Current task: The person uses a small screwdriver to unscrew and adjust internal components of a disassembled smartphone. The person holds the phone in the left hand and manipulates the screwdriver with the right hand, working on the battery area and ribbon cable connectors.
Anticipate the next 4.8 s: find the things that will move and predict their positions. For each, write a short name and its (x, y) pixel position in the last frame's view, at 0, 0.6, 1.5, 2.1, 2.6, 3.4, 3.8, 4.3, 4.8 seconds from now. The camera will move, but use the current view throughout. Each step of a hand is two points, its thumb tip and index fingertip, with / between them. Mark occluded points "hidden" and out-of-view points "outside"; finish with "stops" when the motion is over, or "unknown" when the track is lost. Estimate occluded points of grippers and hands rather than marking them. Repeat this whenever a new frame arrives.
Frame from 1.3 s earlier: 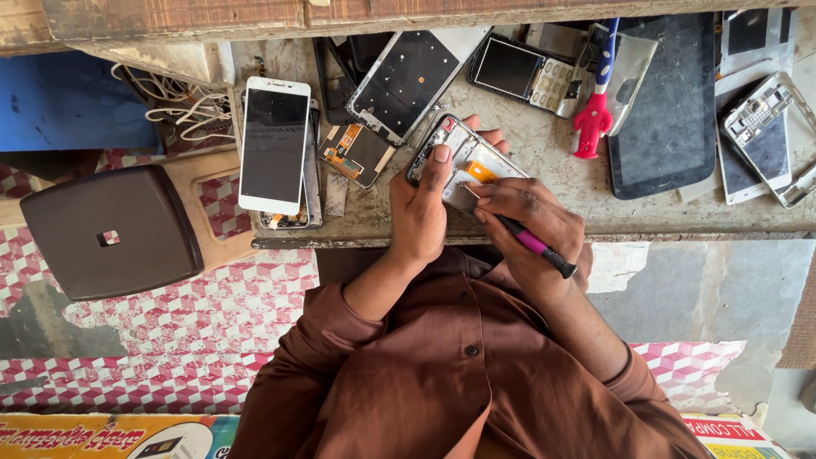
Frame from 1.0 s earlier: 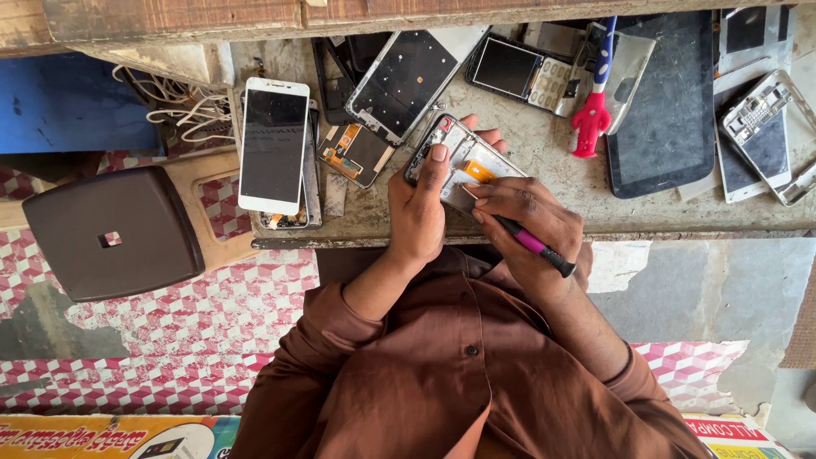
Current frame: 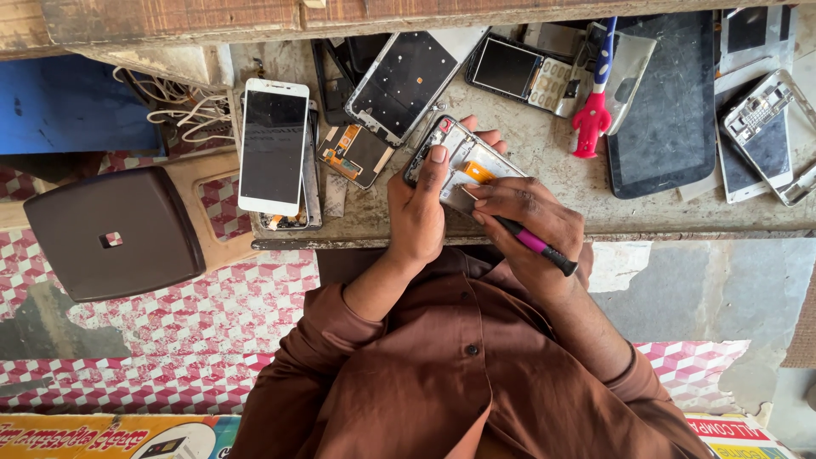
opened smartphone with orange ribbon cable: (467, 171) (468, 171) (464, 186) (456, 216) (444, 220) (444, 220) (444, 220) (444, 220) (457, 214)
pink and black screwdriver: (525, 237) (526, 237) (588, 234) (579, 268) (572, 265) (581, 263) (585, 254) (556, 255) (514, 253)
left hand: (438, 149)/(471, 120) (438, 149)/(471, 121) (452, 172)/(413, 135) (435, 214)/(404, 179) (497, 259)/(500, 237) (321, 258)/(304, 252) (177, 251)/(83, 247) (438, 232)/(431, 171) (445, 230)/(438, 168)
right hand: (472, 216)/(482, 205) (472, 214)/(482, 203) (556, 227)/(553, 207) (543, 282)/(536, 240) (530, 270)/(525, 235) (550, 269)/(535, 242) (546, 240)/(546, 221) (530, 221)/(521, 213) (465, 245)/(491, 210)

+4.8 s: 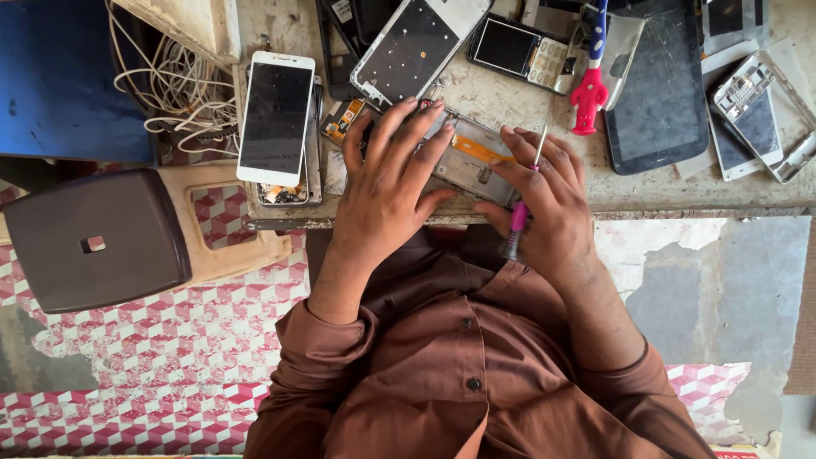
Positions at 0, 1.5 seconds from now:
opened smartphone with orange ribbon cable: (469, 157) (494, 182)
pink and black screwdriver: (522, 208) (566, 199)
left hand: (453, 200)/(448, 129) (445, 217)/(412, 145)
right hand: (473, 205)/(499, 165) (534, 170)/(531, 160)

